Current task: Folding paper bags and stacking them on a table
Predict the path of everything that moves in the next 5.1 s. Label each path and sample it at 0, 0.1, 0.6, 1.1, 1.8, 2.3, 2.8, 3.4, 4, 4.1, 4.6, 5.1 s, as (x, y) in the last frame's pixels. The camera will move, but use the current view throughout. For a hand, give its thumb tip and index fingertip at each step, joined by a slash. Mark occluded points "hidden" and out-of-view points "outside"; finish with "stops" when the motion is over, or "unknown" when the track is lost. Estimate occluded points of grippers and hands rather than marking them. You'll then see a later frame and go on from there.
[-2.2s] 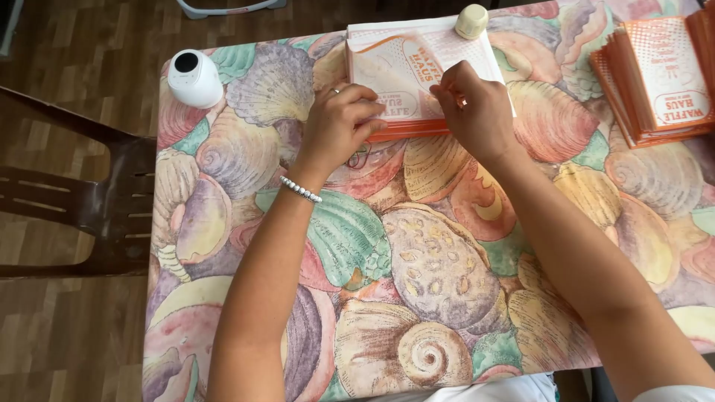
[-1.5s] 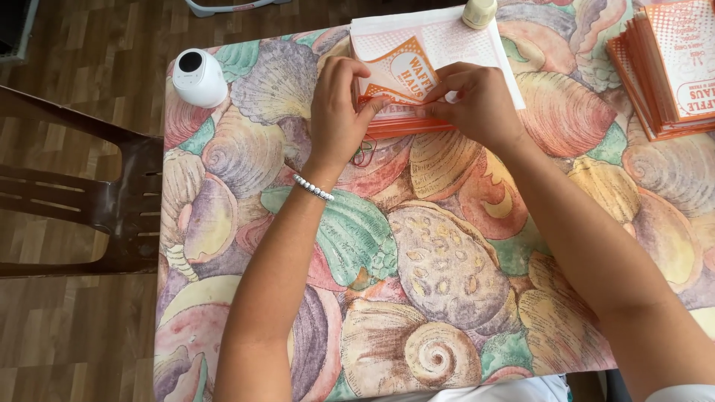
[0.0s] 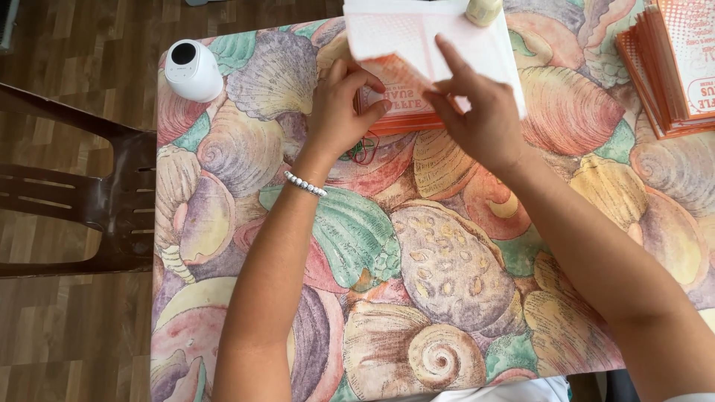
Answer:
white and orange Waffle Haus paper bag sheets: (430, 47) (422, 68) (418, 78) (450, 65) (465, 113) (468, 123) (469, 125) (470, 118) (466, 136) (477, 159) (475, 246) (474, 244)
small cream bottle: (483, 11) (483, 11) (468, 13) (477, 16) (495, 22) (495, 22) (495, 22) (495, 22) (495, 22) hidden hidden hidden
left hand: (388, 104)/(380, 91) (381, 95)/(374, 71) (361, 74)/(361, 66) (371, 69)/(368, 60) (398, 123)/(386, 103) (384, 125)/(390, 103) (382, 131)/(388, 143) (384, 132)/(392, 127) (386, 142)/(393, 150) (397, 172)/(396, 190) (392, 194)/(396, 180) (393, 198)/(399, 193)
right hand: (427, 93)/(442, 42) (418, 123)/(420, 71) (477, 6)/(471, 7) (506, 79)/(539, 36) (522, 136)/(539, 107) (517, 135)/(529, 121) (513, 139)/(531, 121) (518, 148)/(589, 51) (456, 88)/(483, 100) (480, 107)/(491, 116) (445, 185)/(441, 181) (445, 185)/(439, 181)

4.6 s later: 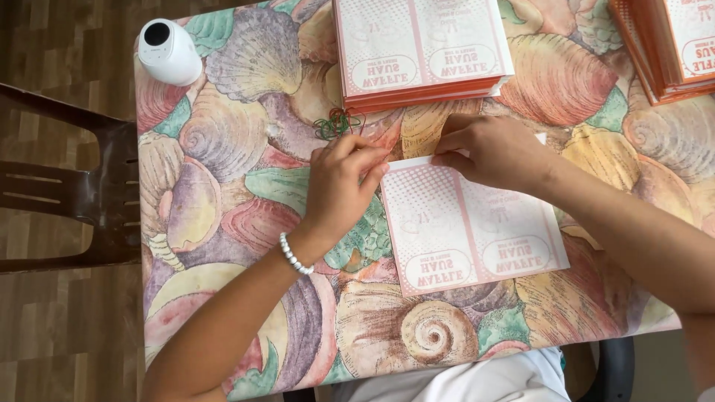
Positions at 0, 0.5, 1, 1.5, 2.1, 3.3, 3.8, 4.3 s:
left hand: (384, 168)/(387, 154) (385, 174)/(391, 168) (387, 173)/(392, 176) (396, 174)/(395, 176) (389, 178)/(386, 183) (399, 197)/(412, 167) (400, 193)/(425, 163) (420, 195)/(425, 177)
right hand: (438, 157)/(434, 153) (438, 157)/(431, 154) (447, 163)/(452, 170) (439, 172)/(447, 175) (442, 176)/(431, 174) (467, 168)/(469, 171) (494, 164)/(464, 155) (519, 162)/(505, 162)

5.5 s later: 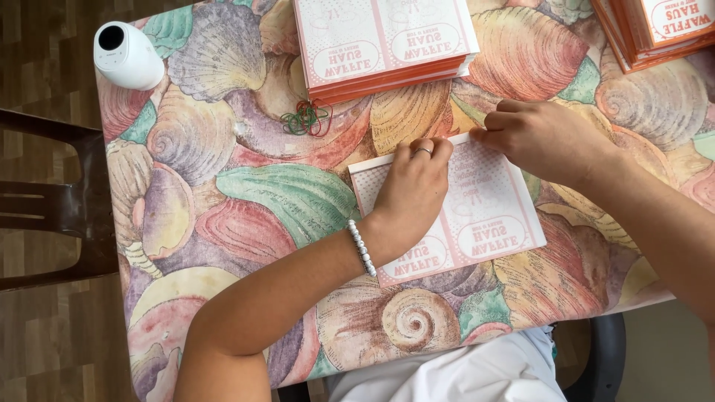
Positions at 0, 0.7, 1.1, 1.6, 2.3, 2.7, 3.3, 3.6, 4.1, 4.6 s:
white and orange Waffle Haus paper bag sheets: (446, 205) (447, 203) (446, 207) (446, 209) (453, 207) (501, 124) (454, 138) (438, 182) (414, 219) (413, 216)
left hand: (435, 177)/(436, 158) (437, 160)/(451, 138) (393, 178)/(403, 168) (365, 180)/(376, 162) (458, 179)/(442, 146) (453, 132)/(448, 120) (410, 140)/(388, 167) (413, 168)/(414, 184) (348, 175)/(350, 165) (353, 184)/(351, 154)
right hand: (492, 140)/(482, 137) (521, 131)/(506, 127) (490, 146)/(485, 144) (439, 163)/(432, 159) (498, 128)/(499, 128) outside (365, 109)/(370, 42) (369, 68)/(367, 90) (354, 143)/(351, 135) (356, 140)/(348, 134)

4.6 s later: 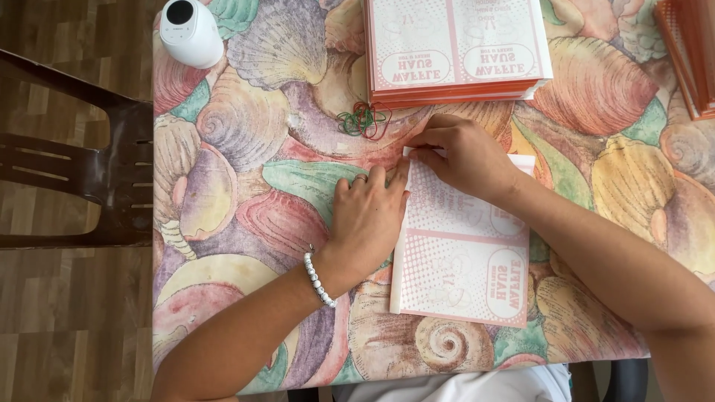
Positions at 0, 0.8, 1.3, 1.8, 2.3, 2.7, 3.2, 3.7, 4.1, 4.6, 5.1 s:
white and orange Waffle Haus paper bag sheets: (463, 236) (462, 237) (461, 238) (461, 240) (463, 239) (464, 238) (466, 238) (467, 239) (465, 239) (462, 238) (479, 234)
left hand: (404, 195)/(406, 164) (403, 196)/(410, 156) (405, 196)/(406, 161) (405, 192)/(426, 145) (407, 188)/(438, 160) (411, 190)/(443, 160) (426, 185)/(449, 161) (431, 184)/(469, 159) (431, 179)/(466, 162) (444, 177)/(447, 158) (439, 183)/(454, 145)
right hand: (414, 151)/(406, 143) (425, 172)/(421, 173) (437, 172)/(441, 176) (432, 172)/(432, 172) (499, 187)/(472, 173) (491, 177)/(482, 174) (517, 187)/(493, 173) (527, 180)/(494, 165) (527, 184)/(495, 164) (549, 183)/(527, 177) (569, 177)/(546, 142)

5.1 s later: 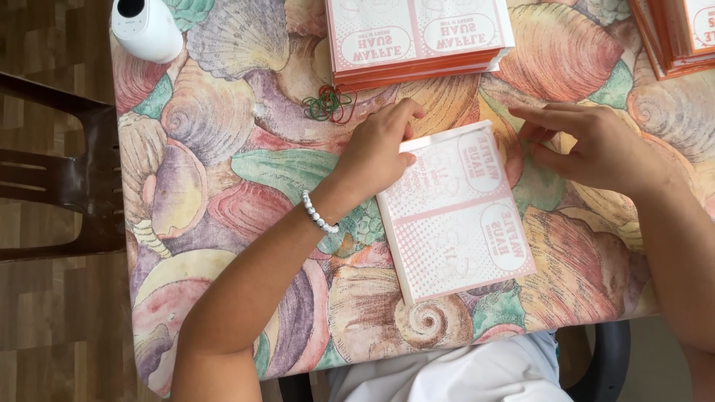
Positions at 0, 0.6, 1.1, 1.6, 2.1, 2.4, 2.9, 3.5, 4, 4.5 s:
white and orange Waffle Haus paper bag sheets: (451, 210) (474, 190) (492, 143) (497, 143) (512, 175) (515, 154) (461, 172) (504, 173) (494, 184) (457, 181)
left hand: (409, 162)/(420, 122) (423, 141)/(439, 104) (435, 149)/(441, 144) (436, 155)/(443, 135) (425, 151)/(433, 138) (403, 110)/(423, 122) (436, 141)/(460, 122) (452, 182)/(455, 158) (449, 182)/(452, 155) (411, 155)/(421, 141)
right hand: (536, 145)/(510, 111) (502, 174)/(494, 158) (536, 140)/(537, 107) (534, 143)/(540, 110) (556, 155)/(544, 133) (565, 129)/(561, 121) (520, 213)/(537, 48) (486, 172)/(514, 149) (478, 176)/(513, 160) (508, 201)/(541, 171)

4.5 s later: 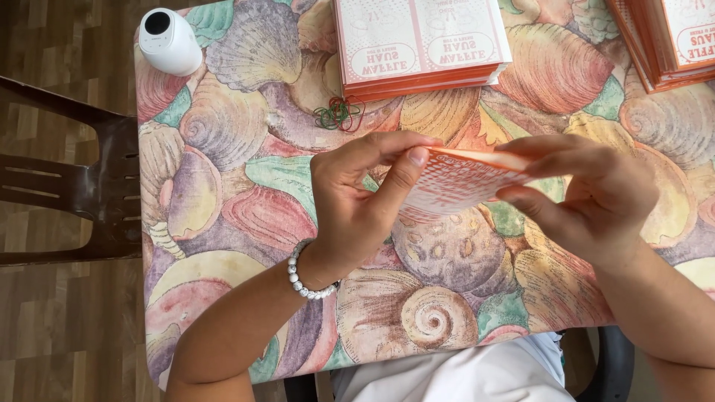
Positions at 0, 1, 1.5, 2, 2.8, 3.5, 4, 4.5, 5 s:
white and orange Waffle Haus paper bag sheets: (460, 179) (453, 182) (473, 179) (469, 179) (481, 162) (485, 170) (485, 172) (492, 171) (493, 172)
left hand: (419, 152)/(428, 141) (411, 150)/(413, 132) (428, 151)/(432, 141) (418, 139)/(417, 131) (419, 170)/(425, 166) (437, 182)/(437, 173) (434, 188)/(452, 149) (439, 198)/(455, 152) (439, 198)/(456, 151)
right hand: (507, 199)/(537, 170) (507, 194)/(527, 107) (529, 165)/(544, 150) (452, 134)/(477, 98) (450, 198)/(456, 196) (523, 211)/(512, 205) (550, 217)/(539, 204) (563, 208)/(548, 197) (557, 206)/(544, 201)

